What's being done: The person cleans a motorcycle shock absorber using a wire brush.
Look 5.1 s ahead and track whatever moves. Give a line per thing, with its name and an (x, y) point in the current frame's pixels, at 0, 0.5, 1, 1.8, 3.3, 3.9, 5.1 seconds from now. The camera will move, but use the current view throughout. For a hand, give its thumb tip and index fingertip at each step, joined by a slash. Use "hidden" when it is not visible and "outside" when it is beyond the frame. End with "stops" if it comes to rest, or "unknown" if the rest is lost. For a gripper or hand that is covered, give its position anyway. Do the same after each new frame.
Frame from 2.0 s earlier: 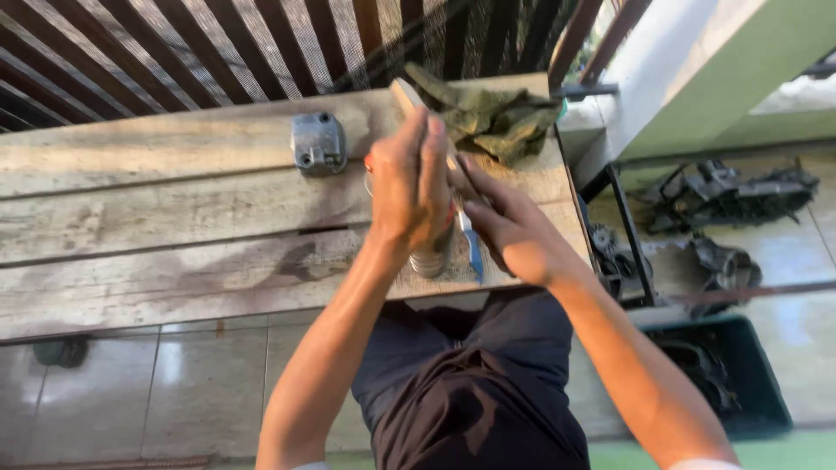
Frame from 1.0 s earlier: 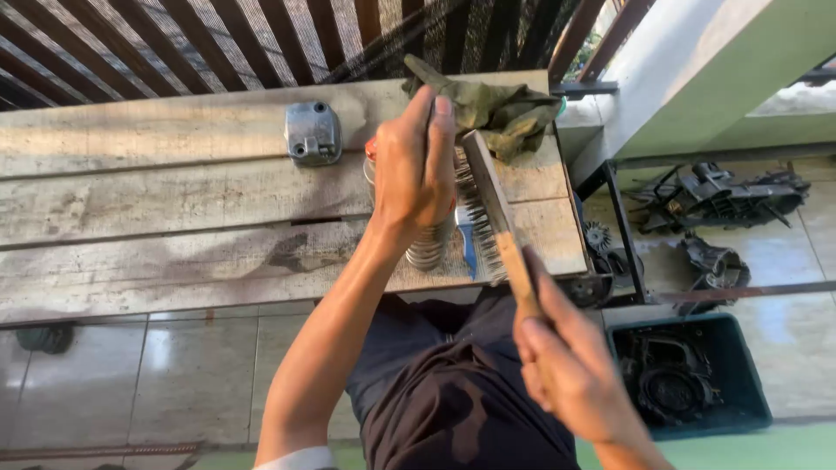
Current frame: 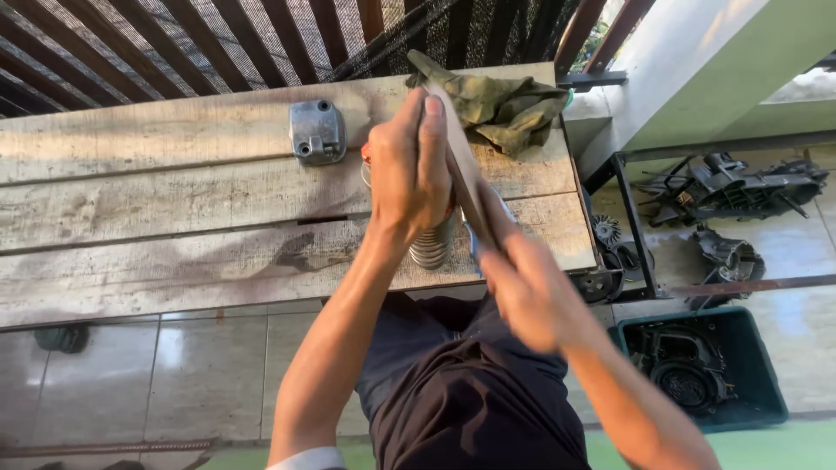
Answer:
shock absorber with coil spring and orange collar: (434, 232) (434, 214) (435, 229) (434, 215) (434, 212) (438, 216) (438, 226)
wooden-handled wire brush: (469, 185) (487, 222) (496, 148) (501, 215) (480, 216) (496, 254) (507, 178)
left hand: (427, 95)/(435, 121) (425, 93)/(436, 130) (441, 104)/(446, 134) (433, 89)/(446, 121) (432, 97)/(440, 125) (442, 99)/(444, 137) (470, 93)/(466, 125)
right hand: (484, 250)/(479, 183) (497, 296)/(499, 224) (510, 216)/(508, 150) (527, 287)/(520, 224) (487, 297)/(490, 224) (515, 330)/(512, 256) (529, 246)/(529, 191)

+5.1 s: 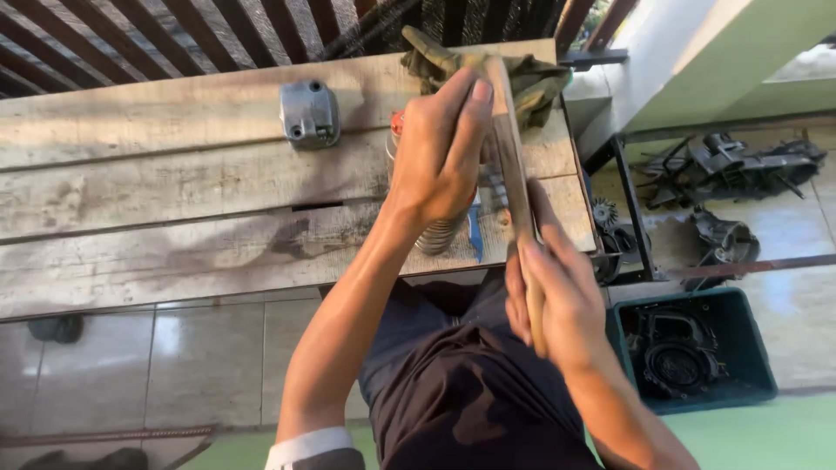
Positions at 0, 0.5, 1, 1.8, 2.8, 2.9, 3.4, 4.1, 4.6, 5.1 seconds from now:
shock absorber with coil spring and orange collar: (444, 225) (456, 214) (445, 212) (452, 222) (445, 210) (446, 207) (443, 212) (451, 210) (450, 208) (448, 223)
wooden-handled wire brush: (513, 176) (486, 145) (483, 211) (467, 153) (513, 184) (494, 225) (494, 148) (493, 152) (469, 142) (481, 195)
left hand: (479, 90)/(473, 123) (469, 88)/(482, 115) (448, 87)/(458, 124) (451, 110)/(462, 145) (440, 99)/(448, 138) (436, 96)/(445, 134) (439, 97)/(449, 125) (453, 94)/(461, 129) (455, 100)/(461, 133) (459, 100)/(456, 131)
right hand: (534, 246)/(534, 190) (507, 189)/(493, 143) (489, 280)/(497, 218) (476, 188)/(472, 133) (526, 255)/(528, 191) (515, 293)/(517, 230) (512, 205)/(507, 151) (511, 209)/(502, 156) (489, 177)/(478, 134) (484, 262)/(490, 203)

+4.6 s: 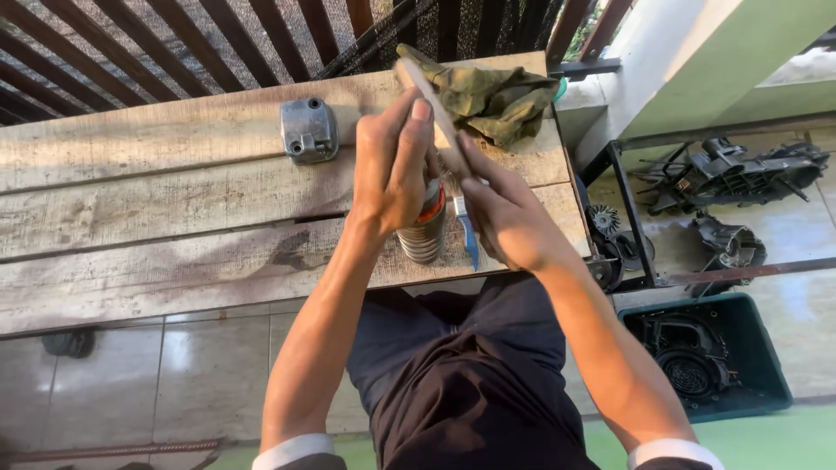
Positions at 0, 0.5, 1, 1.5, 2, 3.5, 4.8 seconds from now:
shock absorber with coil spring and orange collar: (427, 209) (426, 223) (424, 211) (418, 200) (434, 209) (425, 213) (439, 248)
wooden-handled wire brush: (448, 146) (461, 196) (467, 225) (469, 153) (443, 146) (443, 157) (518, 151)
left hand: (423, 105)/(434, 137) (427, 106)/(430, 136) (417, 103)/(424, 134) (396, 107)/(407, 146) (422, 105)/(439, 136) (413, 109)/(424, 139) (502, 164)/(493, 177)
right hand: (468, 178)/(458, 137) (466, 260)/(471, 204) (487, 299)/(487, 237) (490, 221)/(487, 162) (457, 196)/(450, 150) (463, 202)/(448, 155) (517, 220)/(519, 173)

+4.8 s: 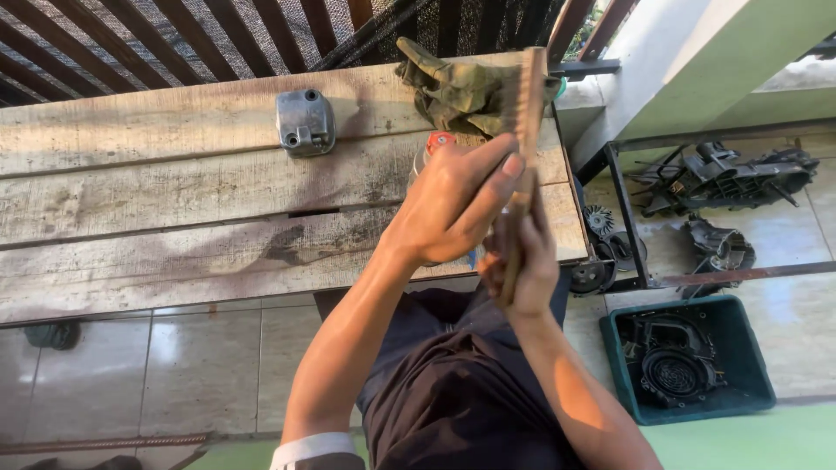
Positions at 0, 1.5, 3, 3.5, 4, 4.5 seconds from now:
shock absorber with coil spring and orange collar: (444, 248) (419, 205) stops
wooden-handled wire brush: (525, 150) (442, 153) (504, 238) (494, 243) stops
left hand: (512, 165)/(502, 177) (400, 96)/(415, 130) (427, 99)/(424, 131) (419, 98)/(417, 130) (424, 103)/(423, 136) (419, 104)/(419, 137)
right hand: (523, 220)/(525, 172) (467, 220)/(467, 161) (521, 290)/(532, 233) (516, 292)/(523, 243) (523, 295)/(526, 243) (528, 292)/(528, 242)

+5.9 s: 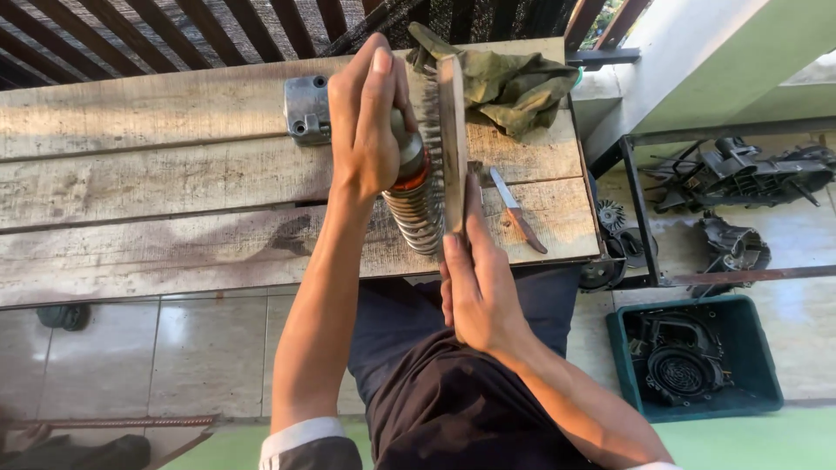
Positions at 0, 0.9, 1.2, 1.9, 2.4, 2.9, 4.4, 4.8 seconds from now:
shock absorber with coil spring and orange collar: (409, 174) (438, 194) (429, 187) (427, 188) (419, 194) (426, 191) (435, 200) (429, 195)
wooden-handled wire brush: (453, 170) (481, 183) (454, 121) (461, 147) (499, 145) (448, 116) (475, 207) (455, 152)
left hand: (374, 55)/(394, 99) (445, 67)/(454, 104) (422, 60)/(434, 107) (412, 67)/(427, 114) (400, 70)/(415, 118) (409, 70)/(426, 114) (436, 98)/(441, 137) (424, 81)/(428, 129)
right hand: (449, 237)/(472, 174) (476, 265)/(498, 197) (473, 164)/(470, 116) (462, 228)/(486, 160) (511, 200)/(511, 138) (462, 173)/(468, 113) (472, 277)/(493, 210) (466, 187)/(471, 138)

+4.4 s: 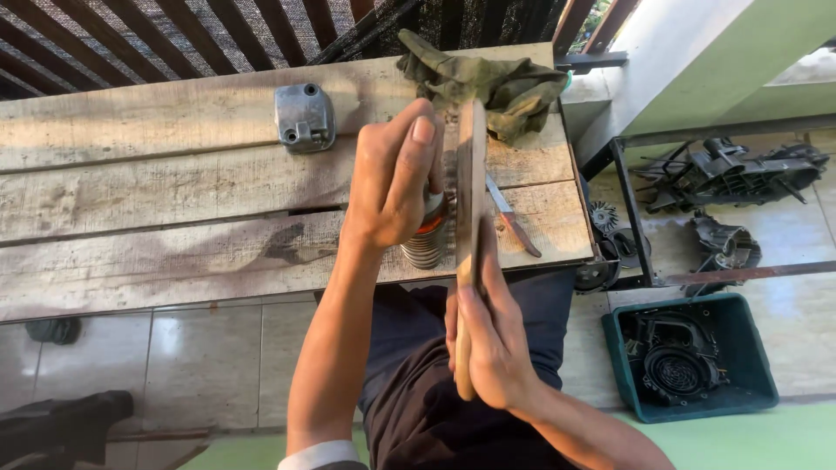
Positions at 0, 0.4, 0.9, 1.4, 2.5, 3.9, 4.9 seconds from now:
shock absorber with coil spring and orange collar: (428, 218) (422, 213) (401, 192) (412, 195) (419, 197) (454, 215) (441, 205)
wooden-handled wire brush: (468, 222) (448, 166) (513, 221) (488, 240) (531, 222) (491, 189) (473, 191)
left hand: (427, 119)/(434, 156) (415, 103)/(421, 147) (412, 92)/(406, 132) (440, 94)/(430, 133) (416, 82)/(425, 125) (430, 67)/(443, 110) (419, 71)/(435, 121)
right hand: (466, 292)/(485, 224) (459, 201)/(463, 152) (519, 270)/(514, 241) (499, 269)/(509, 234) (557, 266)/(531, 214) (493, 238)/(500, 162) (481, 250)/(491, 180)

